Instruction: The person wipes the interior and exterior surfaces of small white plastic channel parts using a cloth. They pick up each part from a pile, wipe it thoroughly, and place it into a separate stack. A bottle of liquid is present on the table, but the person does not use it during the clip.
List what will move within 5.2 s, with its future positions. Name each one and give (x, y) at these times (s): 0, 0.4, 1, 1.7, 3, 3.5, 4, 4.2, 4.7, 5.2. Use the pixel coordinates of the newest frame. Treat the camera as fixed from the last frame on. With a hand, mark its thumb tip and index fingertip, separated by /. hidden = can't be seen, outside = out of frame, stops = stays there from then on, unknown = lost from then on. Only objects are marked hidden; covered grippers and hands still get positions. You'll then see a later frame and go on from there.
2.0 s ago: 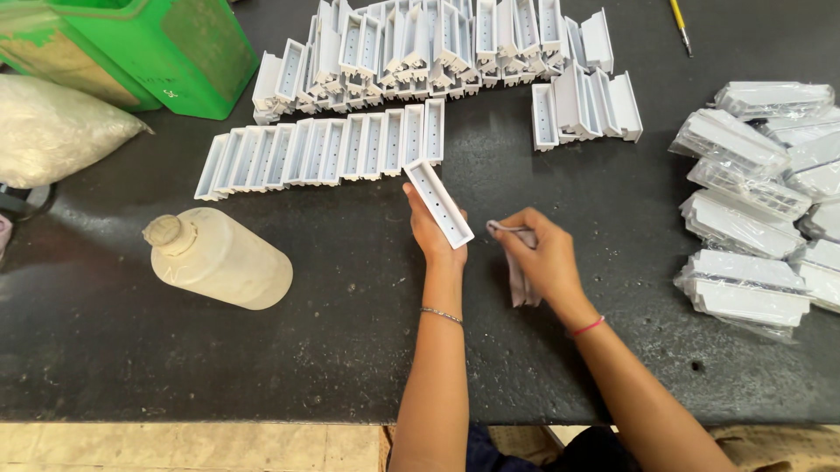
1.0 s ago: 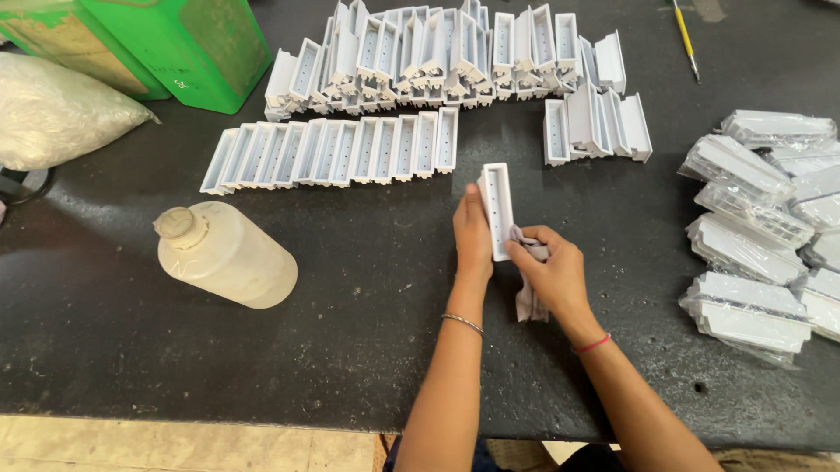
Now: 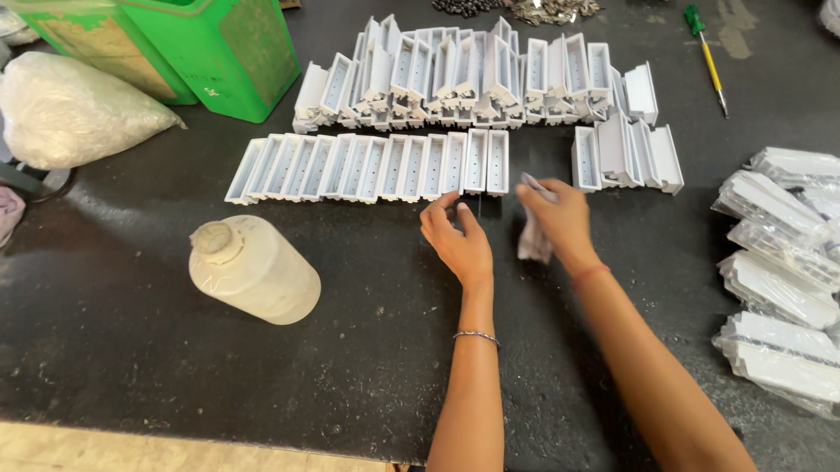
grey cloth: (533, 229) (592, 243) (559, 250) (567, 240) (577, 243) (582, 256) (567, 286) (570, 288) (598, 250) (556, 318)
white plastic channel part: (587, 157) (587, 157) (587, 157) (587, 157) (526, 225) (543, 244) (548, 240) (550, 242) (561, 249) (549, 238)
left hand: (465, 207)/(457, 194) (475, 207)/(470, 196) (483, 173)/(470, 157) (532, 154)/(521, 142) (502, 206)/(504, 189) (529, 215)/(541, 202) (529, 211)/(540, 199) (535, 212)/(547, 200) (550, 217)/(560, 204) (538, 214)/(545, 201)
right hand: (523, 190)/(534, 187) (603, 208)/(589, 208) (569, 213)/(561, 210) (590, 203)/(580, 199) (590, 210)/(591, 193) (587, 218)/(591, 201) (575, 252)/(562, 231) (574, 256)/(561, 237) (601, 216)/(592, 197) (558, 282)/(540, 268)

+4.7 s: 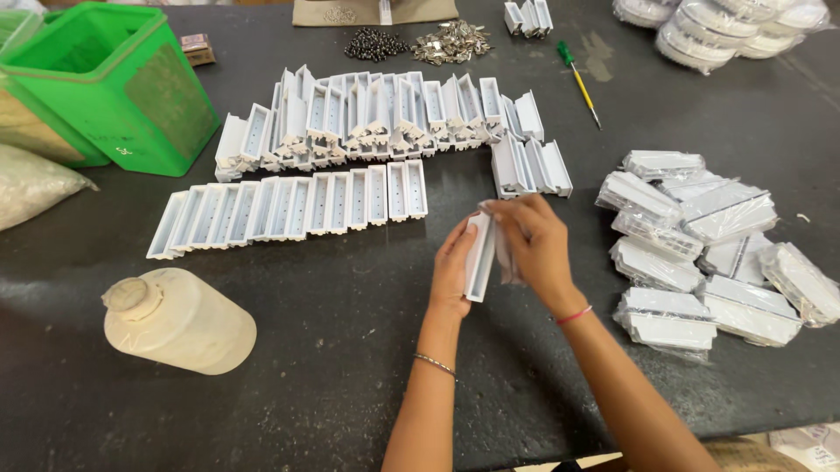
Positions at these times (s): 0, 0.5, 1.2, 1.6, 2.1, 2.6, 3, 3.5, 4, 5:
grey cloth: (505, 252) (480, 316) (477, 210) (502, 250) (530, 296) (468, 217) (477, 213) (506, 324) (511, 265) (479, 297)
white plastic channel part: (480, 256) (469, 248) (472, 257) (466, 248) (450, 242) (469, 254) (479, 257) (462, 250) (460, 255) (451, 257)
left hand: (469, 229)/(477, 217) (458, 228)/(464, 216) (462, 228)/(475, 218) (450, 224)/(462, 214) (429, 226)/(448, 216) (450, 229)/(462, 212) (458, 231)/(471, 214) (444, 228)/(460, 217) (456, 230)/(477, 221) (438, 225)/(462, 209)
right hand: (503, 222)/(493, 207) (477, 284)/(460, 275) (495, 216)/(479, 207) (491, 279)/(474, 266) (526, 263)/(511, 252) (476, 234)/(466, 226) (489, 233)/(479, 221) (501, 307)/(488, 295) (504, 229)/(502, 217) (471, 276)/(456, 264)

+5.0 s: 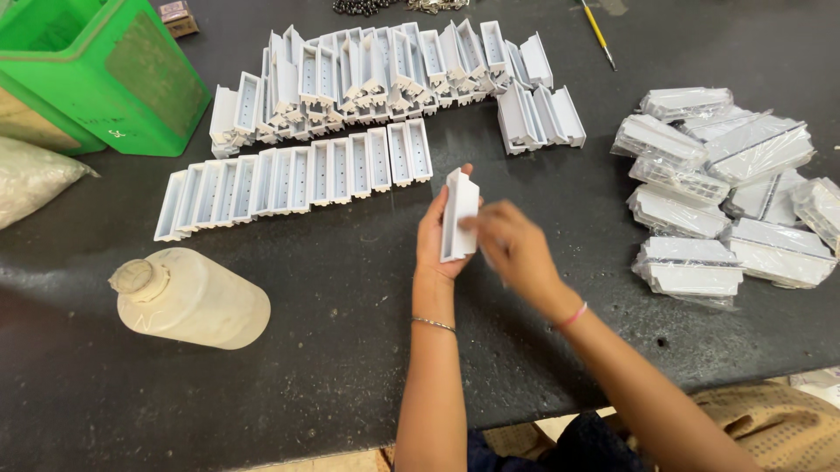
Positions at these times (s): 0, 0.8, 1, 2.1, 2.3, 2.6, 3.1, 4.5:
grey cloth: (491, 256) (519, 212) (516, 214) (513, 215) (512, 212) (510, 213) (510, 214) (563, 183)
white plastic channel part: (459, 216) (444, 215) (433, 211) (304, 143) (299, 146) (296, 159) hidden (295, 168)
left hand: (444, 185)/(468, 166) (426, 197)/(432, 191) (410, 186)/(414, 188) (297, 137)/(288, 135) (292, 138)/(283, 140) (276, 136)/(274, 144) (318, 137)/(300, 123) (520, 128)/(510, 114)
right hand: (481, 235)/(465, 224) (520, 181)/(520, 171) (516, 183)/(516, 172) (509, 183)/(509, 174) (509, 182)/(507, 173) (508, 183)/(505, 174) (510, 180)/(508, 172) (588, 147)/(585, 141)

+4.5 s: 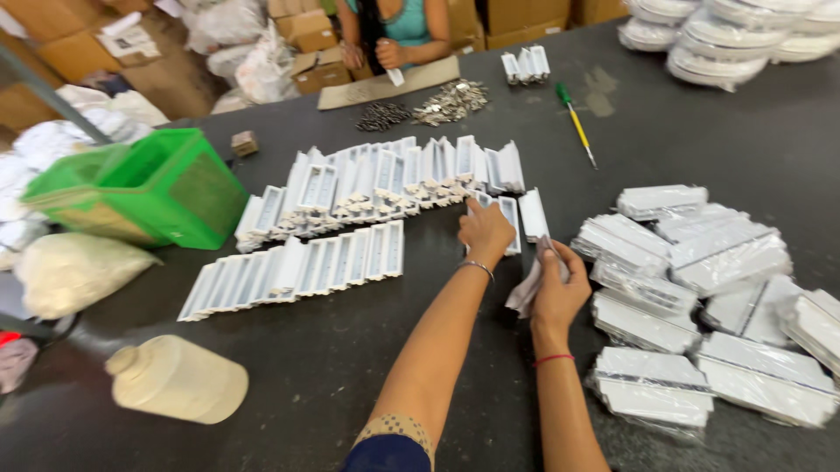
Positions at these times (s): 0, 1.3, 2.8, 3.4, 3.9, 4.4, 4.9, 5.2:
grey cloth: (529, 285) (542, 288) (521, 314) (583, 353) (610, 331) (577, 340) (576, 337) (516, 383)
translucent plastic bottle: (180, 380) (180, 380) (180, 380) (180, 380) (180, 380) (180, 380) (180, 380) (242, 365)
white plastic channel part: (471, 223) (416, 306) stops
bunch of white plastic channel parts: (500, 220) (445, 304) stops
white plastic channel part: (533, 215) (533, 215) (499, 350) (502, 346) (507, 340) (502, 344) (500, 353) (500, 353)
left hand: (502, 226)/(495, 212) (529, 233)/(509, 216) (502, 357)/(487, 335) (503, 354)/(490, 339) (515, 352)/(495, 334) (505, 348)/(493, 336) (223, 369)/(128, 395) (283, 381)/(210, 358)
right hand: (549, 250)/(550, 244) (567, 257)/(568, 248) (524, 292)/(521, 282) (566, 323)/(558, 310) (593, 305)/(592, 289) (582, 309)/(589, 297) (577, 301)/(571, 326) (517, 346)/(524, 331)

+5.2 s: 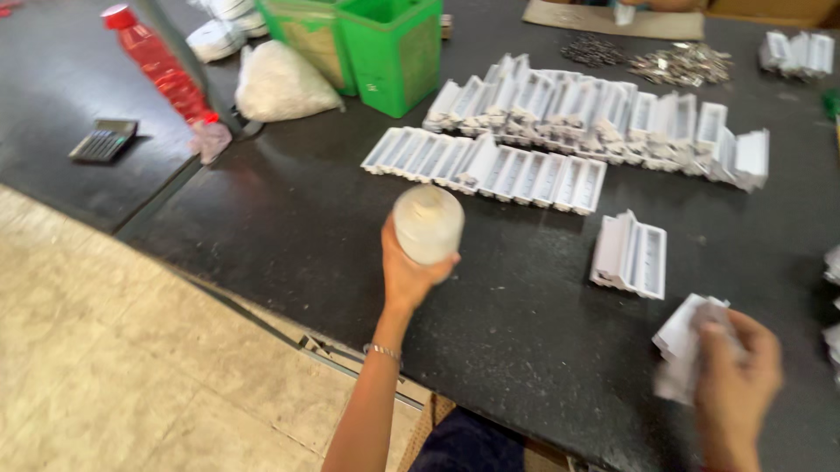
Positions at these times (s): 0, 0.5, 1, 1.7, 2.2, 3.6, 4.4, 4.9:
grey cloth: (686, 361) (671, 399) (681, 372) (645, 387) (668, 390) (706, 279) (666, 287) (668, 287)
translucent plastic bottle: (428, 226) (594, 339) (604, 342) (611, 320) (504, 274) (420, 221) stops
white plastic channel part: (612, 250) (612, 250) (612, 250) (612, 250) (612, 250) (585, 235) (615, 262) (625, 269)
left hand: (458, 256)/(402, 208) (564, 365)/(577, 295) (568, 368)/(592, 301) (575, 332)/(638, 288) (519, 306)/(471, 246) (572, 228)/(571, 223) (605, 238)/(621, 238) (616, 247)/(634, 242)
right hand: (712, 329)/(721, 319) (674, 374)/(684, 361) (660, 386)/(674, 361) (652, 357)/(654, 338) (693, 367)/(692, 344) (732, 259)/(731, 251) (681, 259)/(686, 242) (673, 261)/(683, 243)

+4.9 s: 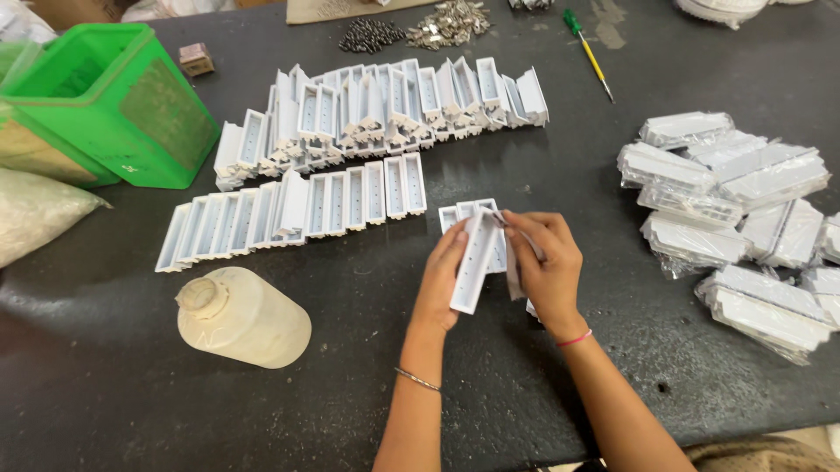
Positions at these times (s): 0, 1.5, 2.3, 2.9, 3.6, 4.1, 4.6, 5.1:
grey cloth: (516, 260) (521, 267) (529, 268) (524, 254) (480, 281) (470, 290) (481, 289) (466, 296)
white plastic channel part: (475, 260) (465, 251) (490, 264) (491, 268) (445, 259) (442, 251) (422, 240) (406, 243)
left hand: (462, 235)/(477, 220) (459, 234)/(462, 216) (490, 244)/(489, 226) (488, 241)/(489, 230) (451, 232)/(453, 226) (434, 228)/(439, 225) (393, 221)/(413, 210) (372, 234)/(394, 218)
right hand: (510, 233)/(509, 214) (518, 228)/(516, 215) (518, 233)/(521, 221) (516, 235)/(517, 223) (475, 267)/(470, 255) (467, 289)/(456, 278) (462, 276)/(460, 263) (452, 288)/(448, 274)

